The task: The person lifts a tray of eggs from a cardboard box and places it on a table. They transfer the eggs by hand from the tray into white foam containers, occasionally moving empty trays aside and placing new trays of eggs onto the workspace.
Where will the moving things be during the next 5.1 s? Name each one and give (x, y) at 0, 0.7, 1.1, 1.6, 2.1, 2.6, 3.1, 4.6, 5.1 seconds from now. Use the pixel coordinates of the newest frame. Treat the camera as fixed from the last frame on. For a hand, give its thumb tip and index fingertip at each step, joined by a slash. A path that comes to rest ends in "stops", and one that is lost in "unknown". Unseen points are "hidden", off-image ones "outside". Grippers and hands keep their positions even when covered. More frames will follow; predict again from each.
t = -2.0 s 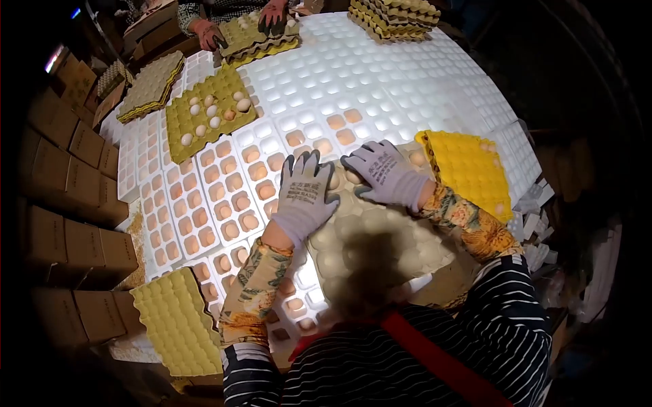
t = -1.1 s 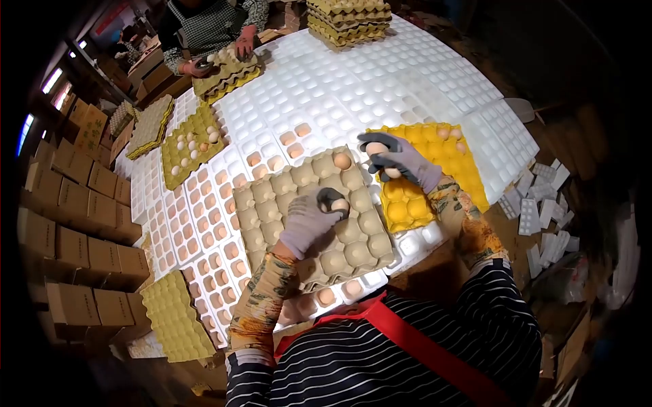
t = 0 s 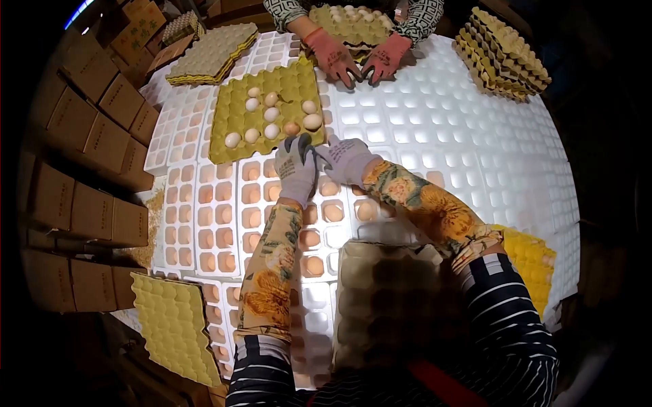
gray-brown pulp egg tray: (397, 305) (417, 321) (280, 343) (174, 342) (166, 335) stops
handful of eggs: hidden hidden hidden outside (359, 405) outside outside hidden hidden
handful of eggs: hidden hidden hidden (406, 400) (410, 388) (442, 395) (450, 406) hidden hidden
left hand: (311, 150)/(304, 138) (364, 379)/(347, 353) outside (183, 387)/(185, 387) outside/(363, 403) outside outside/(392, 402) (458, 157)/(448, 147) (513, 160)/(506, 141)
right hand: (331, 163)/(329, 152) (484, 244)/(483, 218) (508, 366)/(514, 347) (458, 401)/(469, 388) (407, 395)/(408, 387) (447, 392)/(438, 386) outside/(450, 386) (488, 180)/(482, 160) (481, 159)/(474, 143)

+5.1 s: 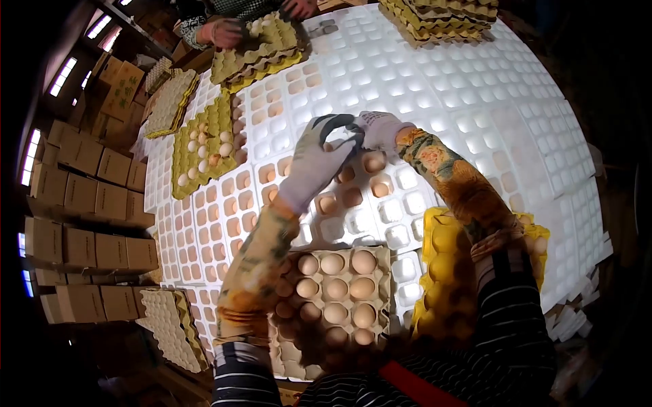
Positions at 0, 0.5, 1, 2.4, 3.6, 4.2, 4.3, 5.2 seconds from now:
handful of eggs: hidden (348, 279) (367, 307) (355, 349) hidden hidden (370, 139) (365, 156)
handful of eggs: hidden outside (306, 385) (302, 361) (347, 195) (293, 218) (285, 211) hidden
left hand: (354, 145)/(346, 121) outside (321, 402)/(324, 392) (314, 377)/(312, 362) (349, 229)/(355, 200) (271, 234)/(269, 206) (249, 252)/(245, 227) (267, 241)/(265, 219)
right hand: (358, 147)/(354, 129) (333, 299)/(332, 274) (338, 322)/(342, 303) (337, 381)/(347, 364) (376, 146)/(370, 131) (332, 152)/(341, 138) (370, 166)/(380, 156) (321, 271)/(322, 249)

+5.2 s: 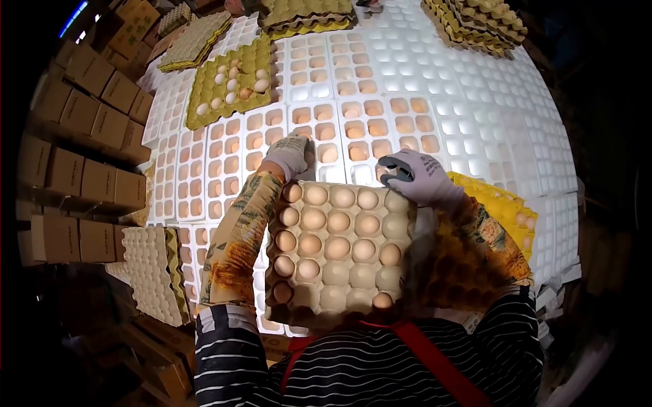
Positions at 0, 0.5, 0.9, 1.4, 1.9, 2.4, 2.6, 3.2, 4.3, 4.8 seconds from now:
handful of eggs: hidden hidden (293, 270) (304, 285) (303, 278) (302, 269) (282, 269) (242, 273) (226, 341) hidden
pair of eggs: hidden hidden (383, 263) (381, 273) (374, 325) (369, 323) (372, 327) (254, 94) hidden hidden
left hand: (305, 165)/(305, 145) (338, 174)/(333, 163) (268, 272)/(262, 238) (300, 296)/(301, 276) (320, 282)/(316, 273) (289, 270)/(305, 240) (287, 281)/(290, 258) (249, 282)/(244, 256) (222, 344)/(226, 331) (259, 329)/(252, 314)
right hand: (389, 180)/(387, 163) (391, 199)/(387, 178) (395, 250)/(389, 233) (382, 283)/(385, 256) (377, 335)/(385, 324) (374, 328)/(381, 313) (382, 329)/(370, 305) (251, 84)/(249, 85) (275, 284)/(280, 265) (251, 281)/(247, 266)

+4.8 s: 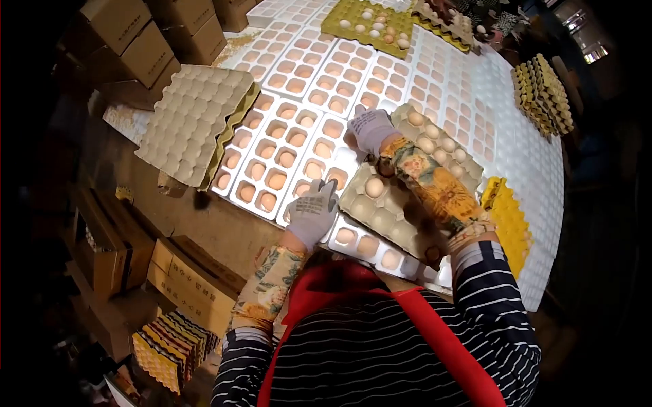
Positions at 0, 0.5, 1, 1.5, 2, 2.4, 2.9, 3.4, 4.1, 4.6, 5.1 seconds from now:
pair of eggs: hidden hidden (493, 228) (456, 250) (489, 262) (519, 297) (537, 278) (549, 274) hidden hidden hidden
pair of eggs: hidden hidden (468, 163) (473, 173) (489, 152) (486, 153) hidden hidden hidden hidden hidden
left hand: (335, 202)/(332, 183) (325, 180)/(323, 165) (436, 241)/(450, 218) (447, 187)/(457, 169) (481, 144)/(488, 131) (472, 152)/(479, 142) (545, 283)/(549, 277) (550, 267)/(550, 261) (562, 258)/(571, 249) (555, 240)/(558, 232) (542, 249)/(550, 238)
right hand: (355, 147)/(357, 133) (369, 194)/(379, 176) (491, 233)/(487, 217) (455, 259)/(461, 249) (489, 268)/(489, 252) (524, 300)/(522, 288) (536, 278)/(539, 272) (558, 267)/(553, 262) (553, 252)/(557, 243) (549, 256)/(551, 248) (558, 257)/(554, 253)

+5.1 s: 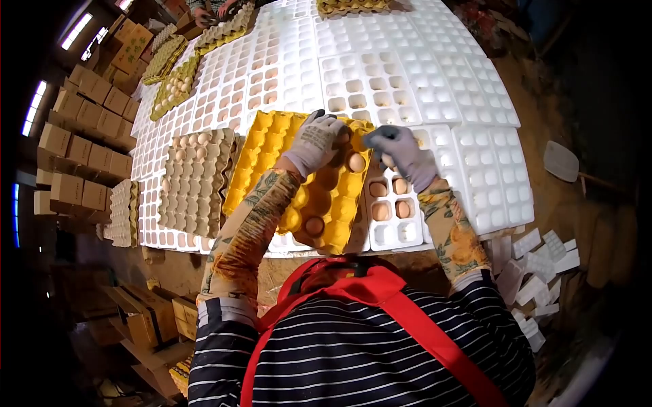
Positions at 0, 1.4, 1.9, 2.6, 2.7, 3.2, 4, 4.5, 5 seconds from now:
yellow egg tray: (295, 180) (295, 180) (295, 180) (302, 187) (267, 180) (116, 219) (124, 209) stops
yellow egg tray: hidden hidden hidden hidden hidden (320, 164) (320, 164) (305, 161) (304, 160)
brown egg: (356, 162) (356, 162) (356, 162) (379, 169) (386, 148) (188, 126) hidden hidden hidden
left hand: (336, 150)/(342, 124) (442, 127)/(438, 118) (480, 134)/(479, 116) (218, 200)/(213, 183) (182, 209)/(177, 193) (109, 242)/(109, 244) (127, 188)/(126, 181) (139, 163)/(146, 145) (250, 149)/(253, 140)
right hand: (370, 139)/(366, 140) (453, 144)/(456, 131) (451, 187)/(459, 171) (351, 189)/(354, 175) (354, 174)/(354, 160) (156, 155)/(150, 141) (142, 112)/(144, 109) (291, 172)/(323, 175) (310, 170)/(339, 169)

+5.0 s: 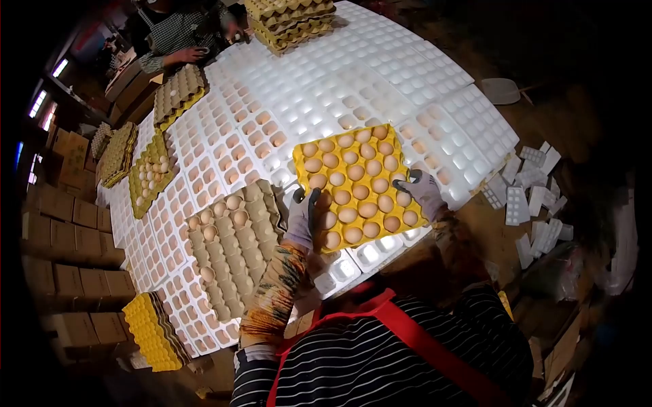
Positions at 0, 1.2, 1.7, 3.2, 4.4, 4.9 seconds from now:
gray-brown pulp egg tray: (236, 249) hidden (267, 195) hidden hidden hidden
yellow egg tray: (359, 187) (235, 266) (345, 216) (369, 206) stops
handful of eggs: hidden hidden (317, 309) (312, 279) (317, 265) (335, 256)
handful of eggs: hidden hidden (331, 289) (368, 239) (415, 205) (400, 275)
left hand: (318, 194)/(310, 186) (185, 284)/(193, 272) (270, 266)/(268, 243) (303, 274)/(311, 260) (324, 274)/(298, 233) (344, 261)/(325, 243)
right hand: (395, 184)/(411, 174) (261, 244)/(258, 244) (408, 181)/(414, 167) (376, 252)/(368, 243) (409, 177)/(390, 197) (404, 245)/(381, 241)

